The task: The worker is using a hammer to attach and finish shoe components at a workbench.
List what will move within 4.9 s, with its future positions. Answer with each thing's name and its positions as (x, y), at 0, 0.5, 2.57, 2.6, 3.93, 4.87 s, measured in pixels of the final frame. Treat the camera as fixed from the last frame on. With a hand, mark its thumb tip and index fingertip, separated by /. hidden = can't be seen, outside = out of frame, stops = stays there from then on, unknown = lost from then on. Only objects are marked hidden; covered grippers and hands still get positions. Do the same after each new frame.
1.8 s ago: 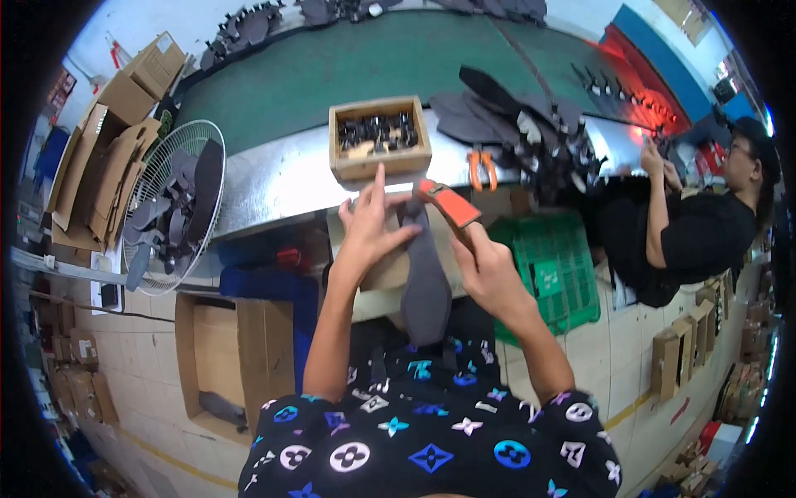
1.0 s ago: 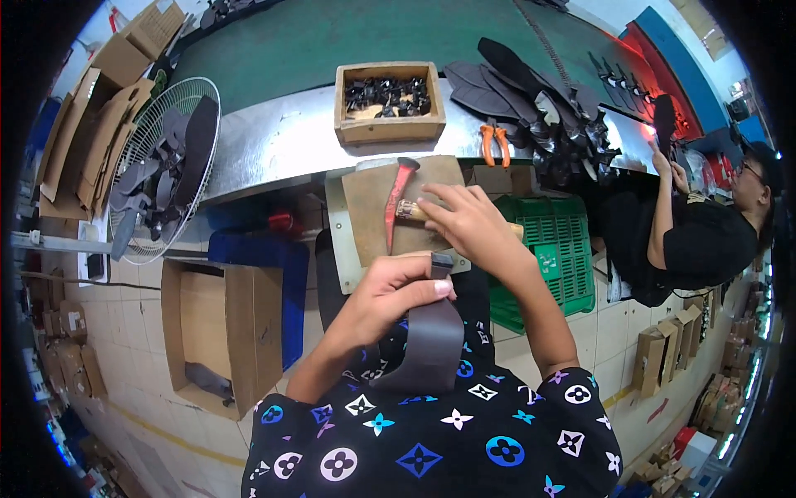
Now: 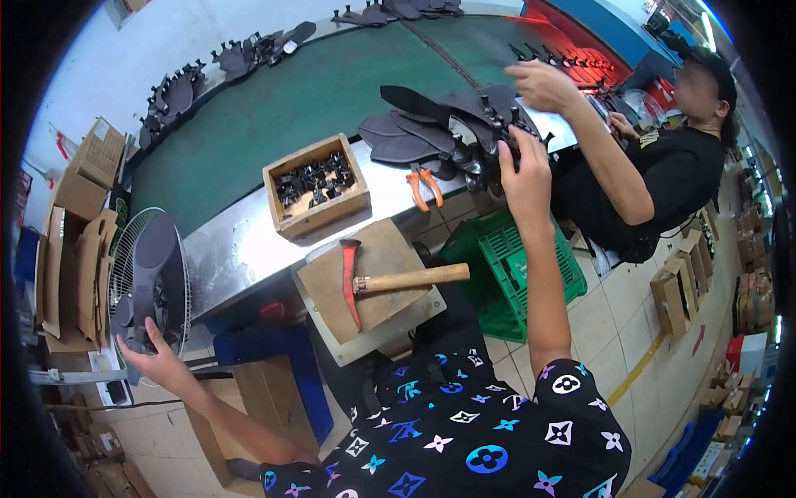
red-headed hammer with wooden handle: (388, 281) (388, 281) (424, 225) (420, 223) (366, 250) (531, 306)
dark gray heeled shoe sole: (147, 274) (166, 274) stops
dark gray heeled shoe sole: hidden (455, 87) (363, 307) (363, 307) (385, 312) (390, 309)
left hand: (141, 324)/(125, 329) (226, 295)/(198, 272) (359, 264)/(349, 250) (355, 258)/(344, 244) (355, 262)/(347, 247) (367, 277)/(336, 232)
right hand: (498, 147)/(507, 132) (468, 65)/(467, 74) (382, 256)/(380, 236) (381, 253)/(379, 234) (365, 257)/(357, 235) (444, 296)/(425, 268)

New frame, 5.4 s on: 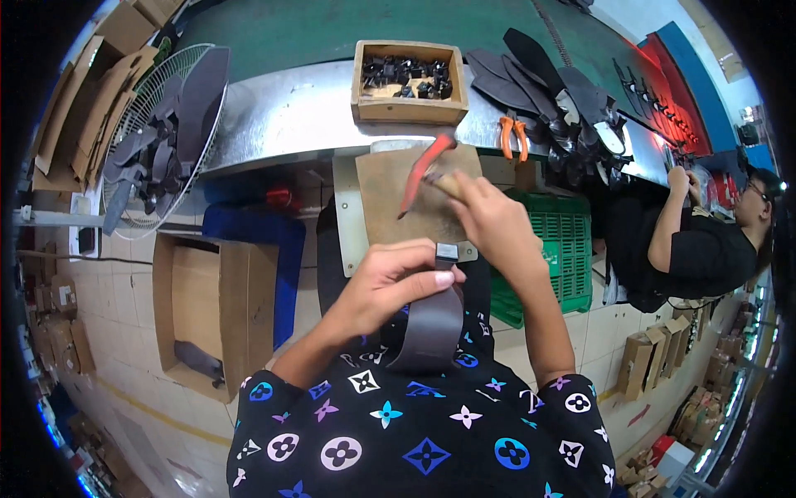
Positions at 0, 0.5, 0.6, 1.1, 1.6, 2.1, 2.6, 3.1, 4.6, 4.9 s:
red-headed hammer with wooden handle: (450, 187) (443, 208) (443, 208) (443, 208) (443, 208) (501, 234) (548, 270) (548, 216) (435, 171) (455, 158)
dark gray heeled shoe sole: (433, 321) (431, 378) (433, 378) (175, 112) (196, 107) stops
dark gray heeled shoe sole: hidden hidden hidden hidden (483, 112) (409, 226) (408, 229) (408, 229) (426, 244) (424, 244)
small black heel tip: (446, 251) (486, 329) (485, 328) hidden hidden hidden hidden hidden hidden hidden
small black heel tip: hidden hidden hidden hidden hidden hidden hidden (396, 84) hidden (421, 171)
left hand: (445, 278)/(452, 277) (468, 353)/(485, 363) (468, 356)/(483, 365) (128, 167)/(103, 179) (439, 158)/(419, 76) (405, 184)/(381, 159) (401, 82)/(393, 78) (395, 83)/(394, 76) (413, 182)/(409, 162) (419, 183)/(421, 163)
right hand: (462, 204)/(465, 179) (487, 352)/(467, 314) (485, 348)/(469, 312) (596, 139)/(619, 129) (563, 114)/(554, 88) (489, 255)/(503, 255) (526, 267)/(516, 276) (520, 219)/(509, 217) (434, 186)/(432, 167) (448, 193)/(451, 171)

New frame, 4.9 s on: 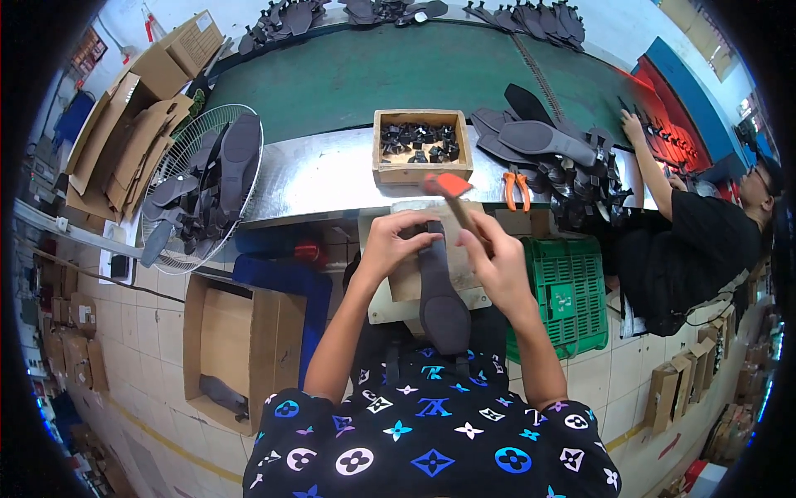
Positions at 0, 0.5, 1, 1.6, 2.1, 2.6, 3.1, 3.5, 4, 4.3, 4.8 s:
red-headed hammer with wooden handle: (463, 214) (563, 278) (484, 255) (457, 262) (457, 262) (457, 262) (457, 262) (483, 275) (560, 308) (560, 300) (567, 233)
dark gray heeled shoe sole: (440, 291) (440, 289) (445, 290) (449, 375) (448, 383) (232, 161) (235, 167) stops
dark gray heeled shoe sole: (547, 142) (547, 142) (547, 142) (547, 142) (547, 142) (565, 143) (429, 185) (427, 276) (471, 278) stops
small black heel tip: (435, 227) (434, 226) (444, 255) (461, 307) (468, 324) hidden hidden hidden hidden hidden hidden
left hand: (434, 238)/(435, 220) (435, 244)/(429, 202) (435, 248)/(436, 218) (459, 328)/(472, 336) (459, 342)/(473, 362) (188, 214)/(181, 209) (429, 226)/(409, 190) (397, 233)/(394, 228) (409, 122)/(409, 120) (418, 123)/(421, 119) (470, 234)/(478, 227)
right hand: (458, 245)/(460, 225) (508, 302)/(516, 257) (485, 276)/(488, 252) (464, 290)/(447, 269) (486, 310)/(446, 322) (596, 158)/(607, 153) (461, 237)/(443, 206) (480, 287)/(502, 282) (541, 316)/(536, 323) (536, 305)/(533, 307) (511, 250)/(512, 226)

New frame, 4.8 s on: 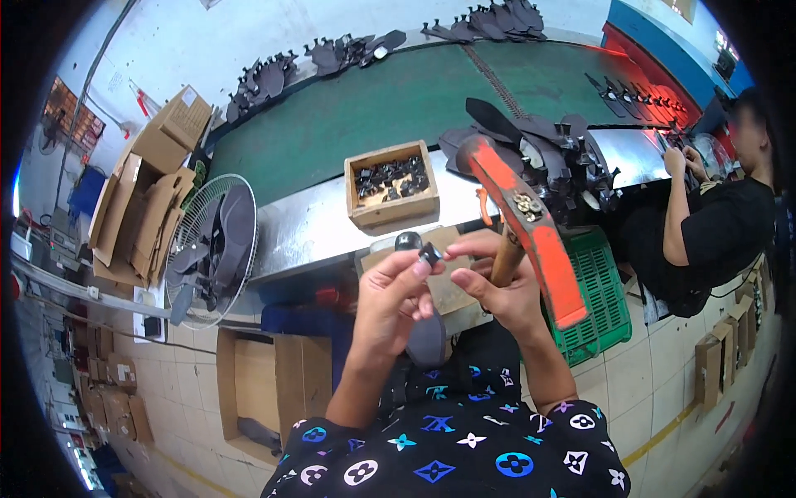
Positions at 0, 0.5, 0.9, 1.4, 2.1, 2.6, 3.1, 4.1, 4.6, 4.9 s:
red-headed hammer with wooden handle: (512, 243) (485, 233) (440, 229) (418, 246) (439, 276) (466, 263) (482, 252) (432, 302) stops
dark gray heeled shoe sole: (424, 319) (415, 303) (426, 309) (431, 312) (433, 315) (436, 310) (440, 335) (312, 282) (234, 227) (234, 227)
dark heeled shoe sole with white label: (501, 127) (501, 127) (501, 127) (501, 127) (501, 127) (501, 127) (501, 127) (501, 127) (500, 122) (482, 59)
small black heel tip: (429, 254) (434, 253) (415, 241) hidden hidden (417, 251) (427, 281) hidden hidden hidden
left hand: (417, 264)/(429, 256) (408, 254)/(390, 231) (416, 255)/(410, 243) (418, 265)/(410, 252) (415, 261)/(416, 246) (424, 268)/(394, 218) (427, 301)/(426, 293) (244, 271)/(248, 265) (248, 265)/(239, 256) (300, 257)/(319, 240)
right hand: (457, 272)/(456, 248) (440, 261)/(442, 254) (424, 248)/(423, 237) (431, 258)/(421, 243) (444, 302)/(446, 272) (456, 297)/(462, 279) (470, 275)/(466, 247) (497, 216)/(508, 197) (519, 128)/(528, 126) (508, 96)/(510, 94)

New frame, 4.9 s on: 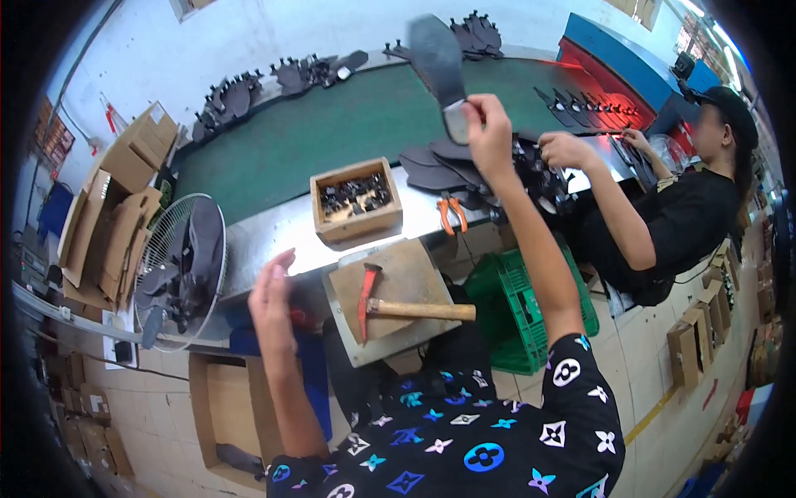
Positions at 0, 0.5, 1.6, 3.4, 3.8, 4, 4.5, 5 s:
red-headed hammer with wooden handle: (403, 309) (419, 312) (485, 261) (412, 244) (410, 276) (434, 267) (483, 288) (402, 277)
dark heeled shoe sole with white label: (444, 77) (388, 323) (392, 318) (392, 323) (392, 322) (391, 320) (392, 320) (387, 392)
small black heel tip: hidden hidden hidden (380, 260) (381, 262) (381, 263) (380, 263) (396, 328)
left hand: (273, 269)/(290, 253) (378, 304)/(362, 279) (360, 198)/(356, 198) (383, 271)/(380, 258) (383, 271)/(383, 259) (387, 281)/(375, 249) (391, 286)/(364, 239) (400, 345)/(413, 347)
right hand: (467, 111)/(469, 109) (433, 321)/(433, 273) (461, 277)/(458, 266) (409, 285)/(407, 265) (418, 301)/(420, 274) (434, 301)/(435, 276) (435, 314)/(434, 291) (420, 292)/(418, 273)

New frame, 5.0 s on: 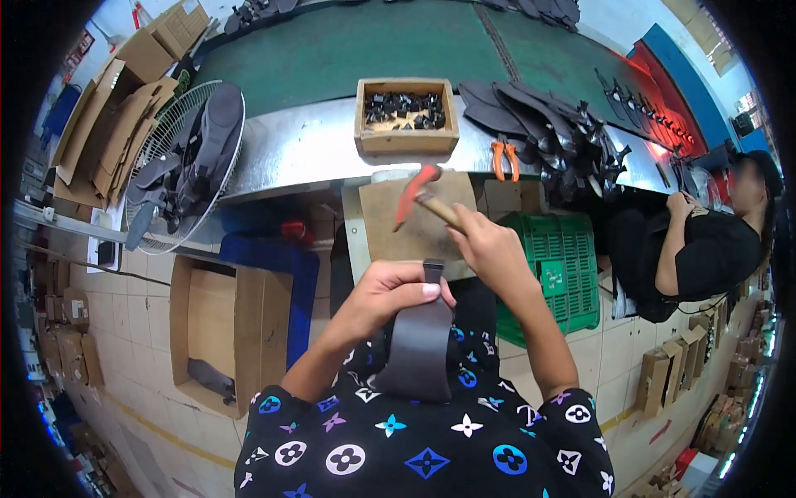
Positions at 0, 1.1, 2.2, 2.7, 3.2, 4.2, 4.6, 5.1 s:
red-headed hammer with wooden handle: (442, 210) (421, 240) (421, 240) (421, 240) (527, 279) (553, 213) (535, 196) (486, 163)
dark heeled shoe sole with white label: (419, 342) (423, 336) (223, 147) stops
dark gray heeled shoe sole: hidden hidden (556, 73) (375, 206) (420, 231) (420, 226) (420, 226) (412, 234)
small black heel tip: (433, 266) (452, 283) hidden hidden hidden hidden hidden hidden
small black heel tip: hidden hidden hidden hidden hidden hidden (466, 207) (439, 172)
left hand: (435, 288)/(446, 293) (450, 304)/(468, 336) (244, 178)/(215, 155) (383, 231)/(377, 214) (416, 187)/(383, 193) (440, 135)/(436, 123) (445, 229)/(450, 207) (417, 185)/(403, 151)
right hand: (458, 232)/(462, 210) (484, 264)/(432, 291) (566, 72)/(571, 62) (419, 250)/(451, 192) (508, 283)/(512, 283) (521, 210)/(515, 194) (483, 211)/(472, 195) (447, 182)/(446, 168)

